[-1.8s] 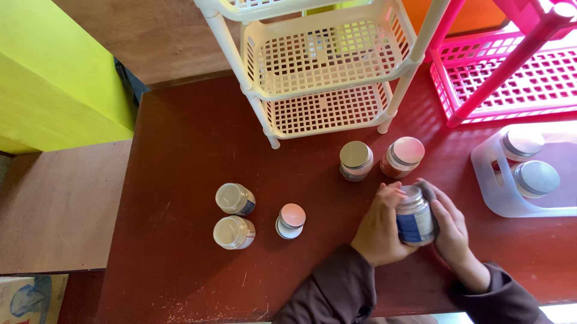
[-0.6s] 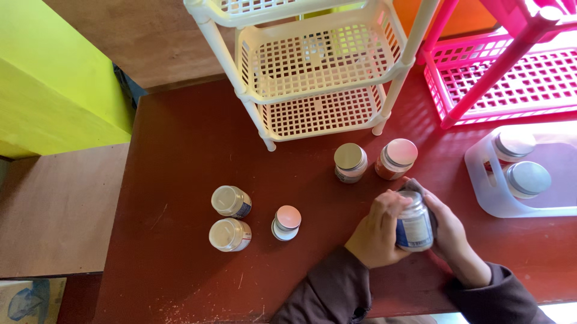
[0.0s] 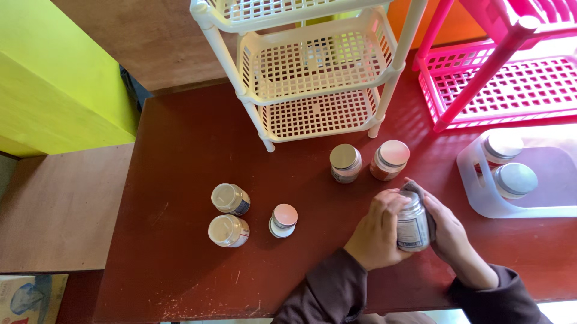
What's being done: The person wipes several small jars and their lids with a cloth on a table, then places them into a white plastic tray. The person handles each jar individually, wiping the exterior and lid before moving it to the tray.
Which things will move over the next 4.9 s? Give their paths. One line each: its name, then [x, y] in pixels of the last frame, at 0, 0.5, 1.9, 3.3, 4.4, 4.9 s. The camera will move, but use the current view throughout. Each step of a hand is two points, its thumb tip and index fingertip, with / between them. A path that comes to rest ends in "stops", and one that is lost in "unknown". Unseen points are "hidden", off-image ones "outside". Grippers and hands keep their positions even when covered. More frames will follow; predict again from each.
small jar with blue label: [411, 223] [421, 216] [437, 200] [430, 205] [443, 211] [430, 201]
grey cloth: [419, 196] [438, 200] [450, 194] [441, 198] [459, 198] [444, 197]
left hand: [419, 246]/[405, 199] [439, 239]/[407, 190] [451, 219]/[426, 175] [448, 225]/[419, 185] [456, 233]/[432, 192] [442, 220]/[416, 176]
right hand: [427, 198]/[408, 183] [455, 215]/[438, 193] [454, 197]/[446, 171] [452, 210]/[441, 190] [469, 204]/[451, 176] [447, 197]/[438, 172]

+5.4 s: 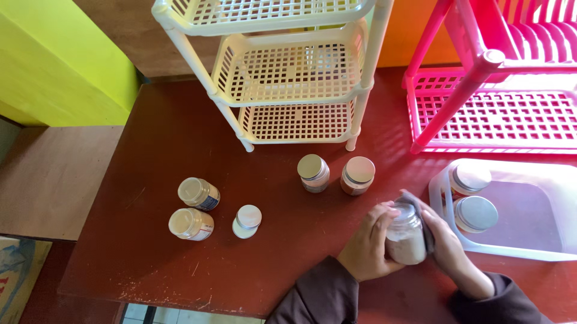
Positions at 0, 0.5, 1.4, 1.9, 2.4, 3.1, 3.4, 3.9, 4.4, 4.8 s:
small jar with blue label: [405, 234] [387, 225] [404, 233] [403, 237] [406, 241] [412, 243] [405, 232] [390, 221] [388, 225] [407, 241]
grey cloth: [422, 219] [397, 219] [418, 216] [410, 216] [410, 218] [421, 214] [425, 222] [412, 219] [411, 221] [399, 208]
left hand: [411, 260]/[397, 210] [402, 244]/[384, 203] [408, 257]/[386, 201] [412, 252]/[393, 209] [417, 260]/[396, 214] [416, 270]/[402, 219] [401, 248]/[396, 214] [398, 248]/[381, 207] [402, 244]/[379, 215] [424, 264]/[398, 240]
right hand: [422, 213]/[403, 195] [394, 239]/[393, 215] [423, 216]/[409, 197] [422, 224]/[411, 197] [420, 230]/[412, 201] [431, 212]/[408, 200] [430, 214]/[408, 204] [407, 243]/[412, 213] [407, 247]/[415, 214] [423, 215]/[402, 214]

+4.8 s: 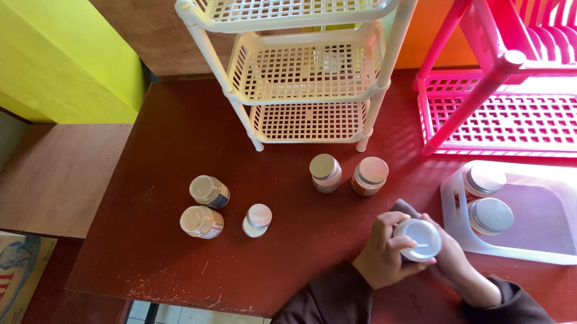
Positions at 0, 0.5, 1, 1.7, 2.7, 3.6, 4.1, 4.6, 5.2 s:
small jar with blue label: [417, 241] [405, 240] [403, 243] [397, 245] [400, 238] [400, 233] [395, 223] [341, 218] [291, 175]
grey cloth: [407, 210] [428, 223] [422, 241] [410, 234] [417, 228] [419, 228] [419, 234] [401, 232] [340, 233]
left hand: [434, 265]/[410, 240] [409, 264]/[399, 201] [408, 263]/[405, 204] [411, 267]/[404, 201] [402, 253]/[415, 218] [403, 241]/[414, 226] [400, 228]/[419, 226] [364, 222]/[328, 199] [308, 182]/[282, 161]
right hand: [430, 217]/[410, 215] [452, 233]/[428, 213] [420, 243]/[405, 219] [422, 256]/[403, 246] [420, 237]/[411, 220] [419, 230]/[415, 210] [416, 221]/[408, 209] [400, 226]/[394, 209] [336, 230]/[333, 208]

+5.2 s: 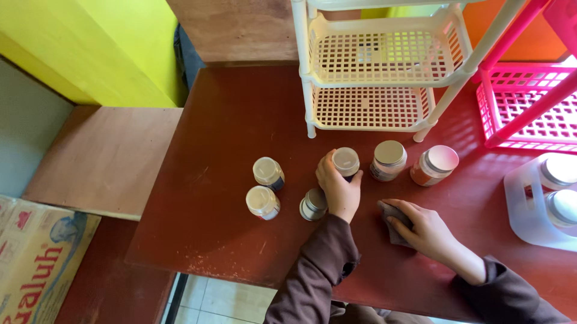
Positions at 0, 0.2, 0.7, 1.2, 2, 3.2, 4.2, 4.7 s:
grey cloth: [396, 223] [389, 219] [394, 221] [436, 210] [483, 197] [455, 200] [469, 201] [475, 202]
silver screw lid: [316, 199] [316, 199] [317, 204] [406, 220] [470, 202] [447, 209] [457, 211] [465, 215]
left hand: [360, 172]/[335, 151] [360, 176]/[324, 148] [330, 216]/[306, 180] [414, 237]/[402, 206] [473, 219]/[458, 186] [447, 210]/[449, 210] [451, 211]/[454, 211] [457, 219]/[459, 220]
right hand: [391, 220]/[386, 198] [384, 217]/[381, 196] [388, 214]/[387, 193] [457, 197]/[441, 187] [490, 190]/[481, 180] [461, 213]/[455, 190] [472, 213]/[465, 193] [480, 208]/[475, 181]

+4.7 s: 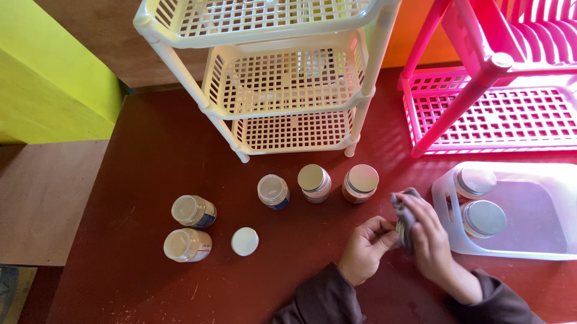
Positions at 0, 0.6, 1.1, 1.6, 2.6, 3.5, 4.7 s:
grey cloth: [407, 218] [398, 217] [405, 214] [405, 214] [396, 212] [400, 207] [401, 229]
silver screw lid: [399, 231] [385, 228] [391, 228] [397, 229] hidden hidden [390, 235]
left hand: [395, 234]/[397, 235] [387, 228]/[392, 224] [394, 233]/[396, 232] [399, 240]/[397, 236] [384, 225]/[391, 222] [385, 221]/[389, 222] [392, 225]/[392, 224]
right hand: [412, 224]/[406, 197] [390, 243]/[378, 228] [398, 237]/[390, 223] [410, 227]/[398, 214] [391, 232]/[386, 209] [396, 231]/[393, 205] [414, 224]/[401, 213]

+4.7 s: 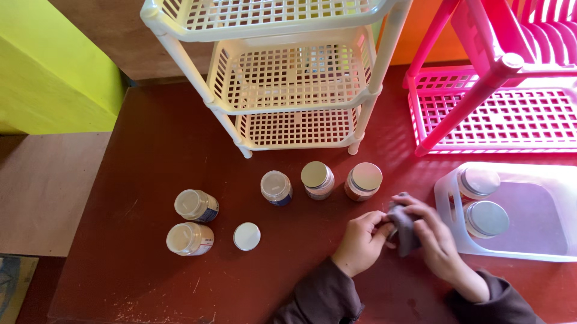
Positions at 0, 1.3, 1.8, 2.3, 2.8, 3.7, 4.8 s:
grey cloth: [403, 228] [409, 237] [415, 241] [414, 237] [422, 218] [407, 225] [420, 225]
silver screw lid: [392, 233] [399, 233] [404, 229] [399, 229] [394, 219] [398, 225] [402, 223]
left hand: [394, 224]/[395, 223] [397, 233]/[395, 233] [396, 229]/[397, 228] [398, 229]/[396, 226] [379, 214]/[388, 219] [398, 229]/[402, 220] [392, 220]/[397, 211]
right hand: [417, 223]/[404, 212] [407, 225]/[405, 223] [416, 218]/[405, 224] [413, 225]/[400, 222] [426, 219]/[437, 203] [411, 220]/[407, 196] [433, 204]/[421, 200]

